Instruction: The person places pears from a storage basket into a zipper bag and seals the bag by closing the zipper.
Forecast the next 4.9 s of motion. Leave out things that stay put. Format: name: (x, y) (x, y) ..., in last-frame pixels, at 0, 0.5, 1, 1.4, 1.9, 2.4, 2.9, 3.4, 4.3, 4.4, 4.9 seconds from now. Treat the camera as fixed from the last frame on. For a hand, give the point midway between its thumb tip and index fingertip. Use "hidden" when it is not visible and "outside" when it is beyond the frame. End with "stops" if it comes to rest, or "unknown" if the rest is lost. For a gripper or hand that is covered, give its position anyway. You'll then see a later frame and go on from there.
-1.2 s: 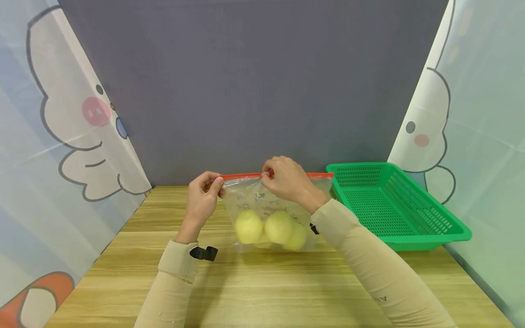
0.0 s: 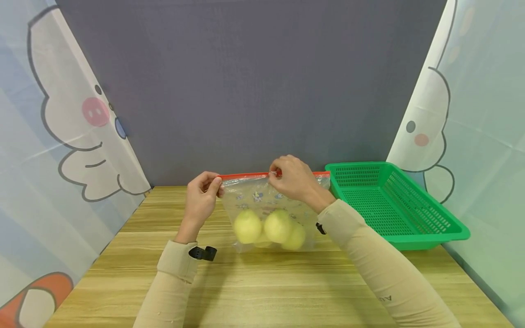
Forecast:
right hand: (270, 177) (275, 176) (277, 175) (280, 175) (283, 175) (287, 176) (291, 176) (294, 175) (301, 175) (301, 175) (306, 174)

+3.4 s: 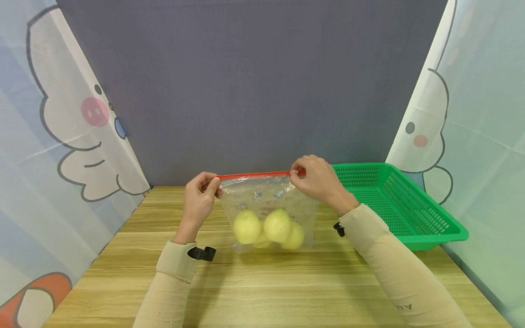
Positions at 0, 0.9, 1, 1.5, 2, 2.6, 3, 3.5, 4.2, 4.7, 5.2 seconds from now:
clear zipper bag of pears: (271, 210) (271, 210) (271, 211) (271, 211) (270, 211) (271, 210) (270, 210) (271, 209) (272, 209) (272, 207) (272, 180)
left hand: (217, 181) (217, 181) (217, 181) (217, 181) (217, 180) (217, 180) (217, 180) (218, 180) (219, 179) (221, 172) (227, 150)
right hand: (292, 176) (299, 175) (299, 176) (304, 175) (306, 174) (312, 174) (314, 174) (317, 174) (321, 173) (318, 166) (315, 149)

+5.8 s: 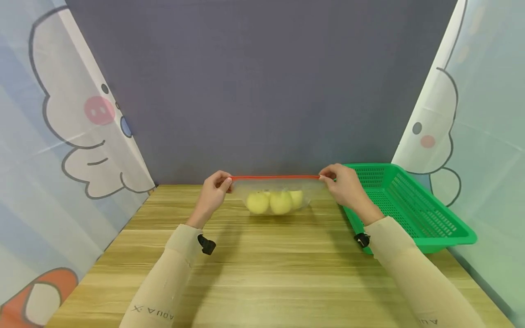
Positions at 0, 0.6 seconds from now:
clear zipper bag of pears: (275, 196) (277, 207)
left hand: (230, 180) (234, 219)
right hand: (322, 178) (321, 218)

